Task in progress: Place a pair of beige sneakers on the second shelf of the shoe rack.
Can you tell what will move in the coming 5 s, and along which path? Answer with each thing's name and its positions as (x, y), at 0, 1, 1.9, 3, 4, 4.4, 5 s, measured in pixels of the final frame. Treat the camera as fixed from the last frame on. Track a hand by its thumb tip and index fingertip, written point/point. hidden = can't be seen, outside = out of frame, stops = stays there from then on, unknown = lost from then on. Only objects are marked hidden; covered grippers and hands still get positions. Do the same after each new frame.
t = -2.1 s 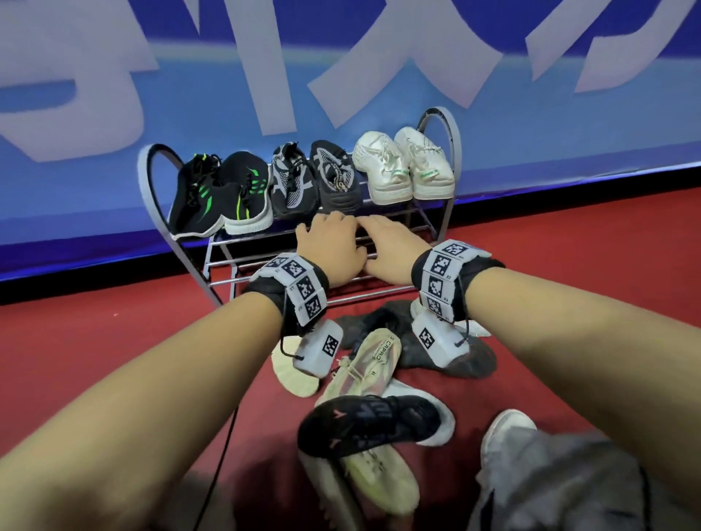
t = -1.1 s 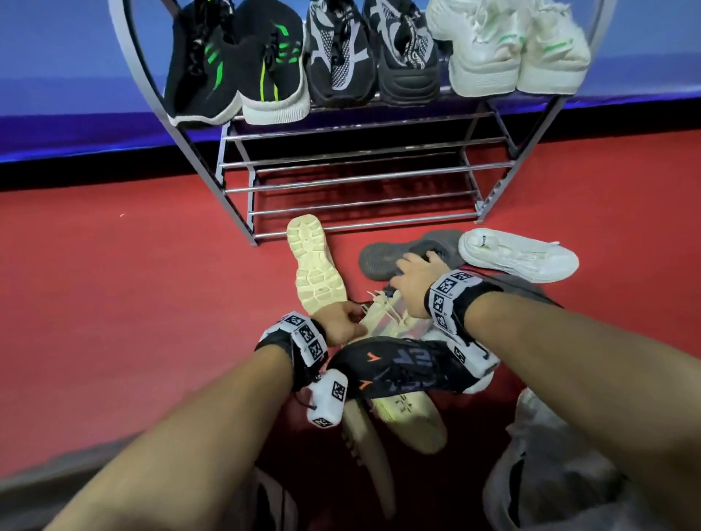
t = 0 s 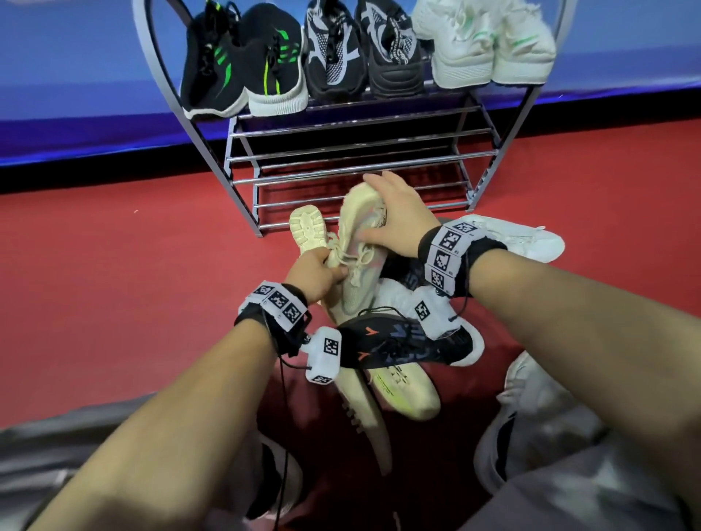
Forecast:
beige sneaker with pink accents: (359, 246) (295, 253) (248, 263) (293, 202) (266, 213) (271, 221) (315, 221)
beige sneaker with pink accents: (310, 232) (310, 232) (303, 250) (345, 227) (313, 227) (320, 231) (352, 200)
left hand: (345, 270)/(343, 266) (292, 260)/(301, 258) (253, 288)/(250, 286) (310, 236)/(313, 229) (302, 246)/(315, 225) (303, 251)/(314, 246) (324, 220)/(339, 235)
right hand: (358, 238)/(369, 176) (357, 270)/(363, 249) (338, 281)/(319, 276) (383, 144)/(373, 163) (346, 236)/(335, 253) (347, 247)/(330, 254) (344, 233)/(336, 232)

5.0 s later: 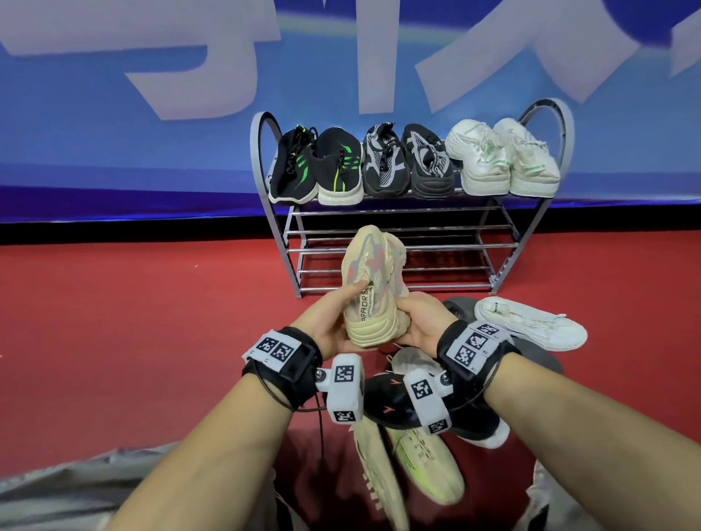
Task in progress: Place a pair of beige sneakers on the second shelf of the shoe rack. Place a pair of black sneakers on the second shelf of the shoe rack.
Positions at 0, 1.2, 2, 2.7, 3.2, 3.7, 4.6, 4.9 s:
beige sneaker with pink accents: (369, 287) (313, 238) (306, 229) stops
beige sneaker with pink accents: (395, 274) (356, 238) (343, 237) (339, 232) (337, 235) (340, 226) stops
black sneaker with orange marks: (423, 313) (423, 313) (423, 313) (423, 313) (423, 313) (423, 313) (423, 313) (457, 318)
left hand: (371, 287)/(380, 301) (307, 239)/(308, 247) (313, 258)/(309, 240) (308, 256)/(307, 236) (309, 256)/(306, 233) (391, 279)/(398, 253) (432, 361)/(425, 350) (435, 361)/(426, 352)
right hand: (384, 300)/(376, 299) (361, 235)/(361, 234) (352, 251)/(358, 233) (343, 246)/(343, 236) (343, 248)/(350, 232) (420, 262)/(422, 244) (462, 353)/(467, 346) (445, 341)/(454, 349)

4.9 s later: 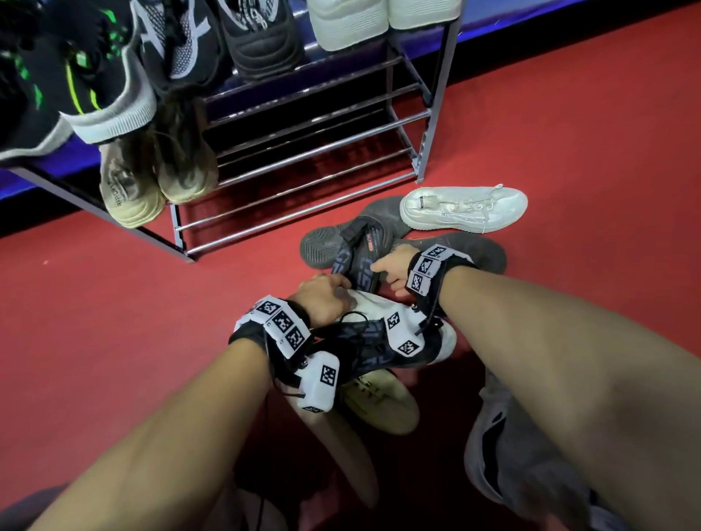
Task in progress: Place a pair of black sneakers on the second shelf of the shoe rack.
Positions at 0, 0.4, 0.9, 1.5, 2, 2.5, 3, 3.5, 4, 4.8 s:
black sneaker with orange marks: (360, 254) (357, 253) (359, 233) (358, 253) (266, 292) (249, 308) (259, 309) (244, 266) (250, 216) (255, 170)
black sneaker with orange marks: (367, 345) (367, 345) (367, 345) (367, 345) (367, 345) (346, 348) (359, 357) (338, 264) (319, 207) (308, 158)
left hand: (358, 301)/(350, 290) (338, 305)/(339, 295) (322, 325)/(318, 315) (317, 312)/(300, 274) (247, 351)/(249, 338) (235, 361)/(236, 343) (246, 358)/(245, 344) (236, 318)/(234, 303) (250, 252)/(245, 243) (251, 179)/(246, 172)
right hand: (369, 269)/(381, 273) (363, 276)/(371, 275) (369, 242)/(378, 240) (390, 239)/(397, 232) (337, 296)/(343, 268) (387, 352)/(378, 322) (398, 364)/(401, 337) (356, 289)/(354, 289) (337, 219)/(330, 230) (304, 137)/(314, 144)

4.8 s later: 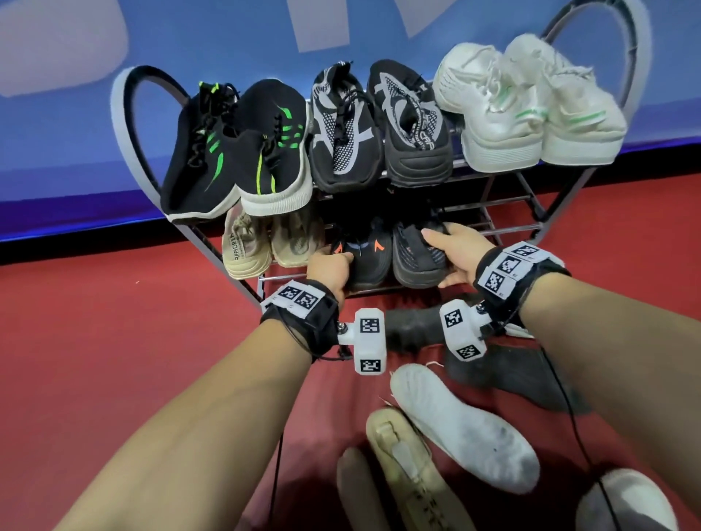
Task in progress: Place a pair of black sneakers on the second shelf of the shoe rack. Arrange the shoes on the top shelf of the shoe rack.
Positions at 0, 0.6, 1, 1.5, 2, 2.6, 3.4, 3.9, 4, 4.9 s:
black sneaker with orange marks: (364, 250) (356, 240) (352, 235) (347, 240) stops
black sneaker with orange marks: (418, 250) (412, 237) (406, 234) (406, 235) (411, 243) (411, 243) hidden hidden hidden hidden
black sneaker with green stripes: (202, 153) (202, 153) (202, 153) (202, 153) (202, 153) (202, 153) (202, 149) (211, 151) (212, 152) (166, 79)
left hand: (357, 257)/(352, 248) (360, 263)/(365, 269) (361, 261)/(361, 261) (365, 261)/(364, 262) (367, 266)/(366, 274) (208, 225)/(194, 225) (200, 206)/(184, 195) (194, 198)/(184, 188) (192, 203)/(183, 187) (23, 46)/(0, 5)
right hand: (418, 229)/(422, 235) (422, 236)/(416, 220) (417, 225)/(419, 214) (412, 232)/(416, 210) (409, 232)/(426, 206) (324, 138)/(351, 96) (245, 185)/(244, 130) (255, 193)/(222, 155) (249, 196)/(224, 159) (267, 84)/(279, 24)

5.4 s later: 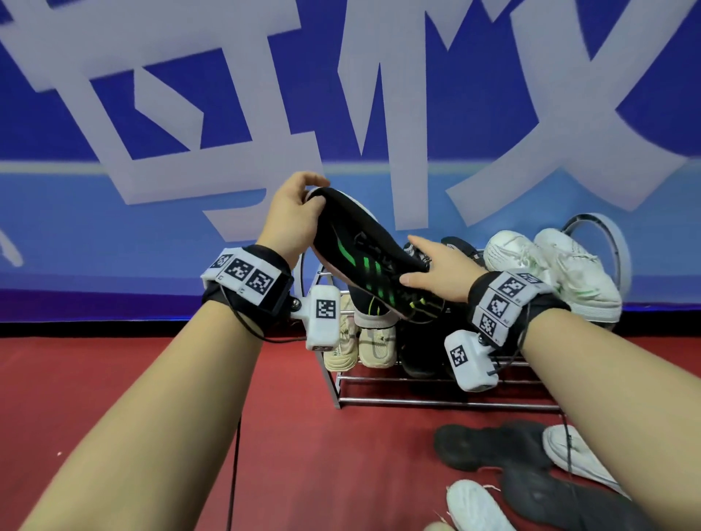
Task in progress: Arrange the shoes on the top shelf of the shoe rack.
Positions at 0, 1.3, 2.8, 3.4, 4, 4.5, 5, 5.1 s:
black sneaker with green stripes: (370, 257) (356, 246) (328, 283) (328, 282) (337, 283) stops
black sneaker with green stripes: (372, 307) (372, 307) (368, 281) (363, 280) (387, 278) stops
black and gray patterned sneaker: (418, 256) (418, 256) (418, 256) (418, 256) (418, 256) (418, 256) (424, 271) (423, 270)
left hand: (317, 197)/(327, 181) (368, 298)/(353, 272) (343, 330)/(330, 307) (344, 324)/(326, 307) (390, 283)/(390, 272) (432, 324)/(433, 301) (431, 310)/(430, 295) (430, 301)/(430, 288)
right hand: (400, 277)/(410, 234) (352, 254)/(351, 268) (373, 324)/(364, 305) (357, 328)/(357, 306) (414, 310)/(404, 273) (469, 322)/(455, 284) (462, 315)/(455, 282) (463, 316)/(457, 282)

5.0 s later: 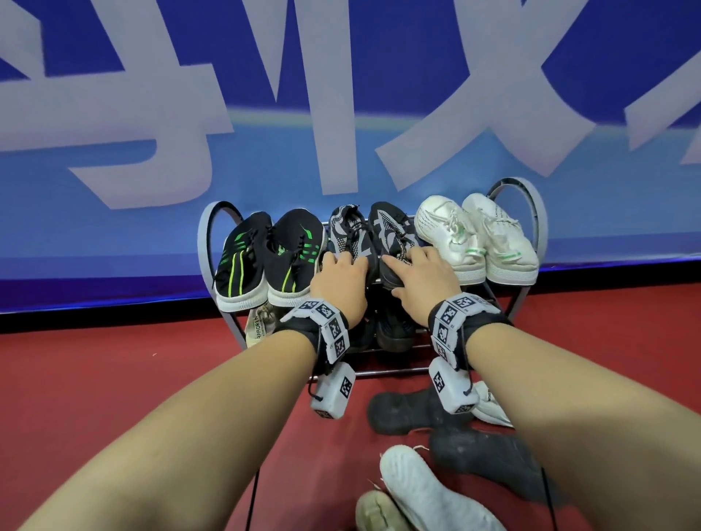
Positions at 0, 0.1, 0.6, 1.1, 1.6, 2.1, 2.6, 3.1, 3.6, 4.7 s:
black and gray patterned sneaker: (352, 240) (350, 239) (337, 209) (363, 177) (369, 206) (351, 232) (350, 236) (348, 231) (349, 229) (348, 236)
left hand: (360, 282)/(360, 266) (359, 272)/(358, 258) (319, 182)/(311, 190) (300, 132)/(314, 151) (380, 273)/(352, 234) (370, 263)/(346, 251) (383, 278)/(346, 260) (378, 274)/(351, 268) (372, 269)/(351, 272) (370, 289)/(369, 248)
right hand: (392, 286)/(386, 250) (394, 286)/(387, 250) (365, 272)/(373, 216) (365, 205)/(373, 201) (379, 205)/(371, 215) (375, 291)/(373, 249) (388, 281)/(381, 249) (397, 264)/(396, 237) (401, 258)/(401, 240) (396, 287)/(379, 250)

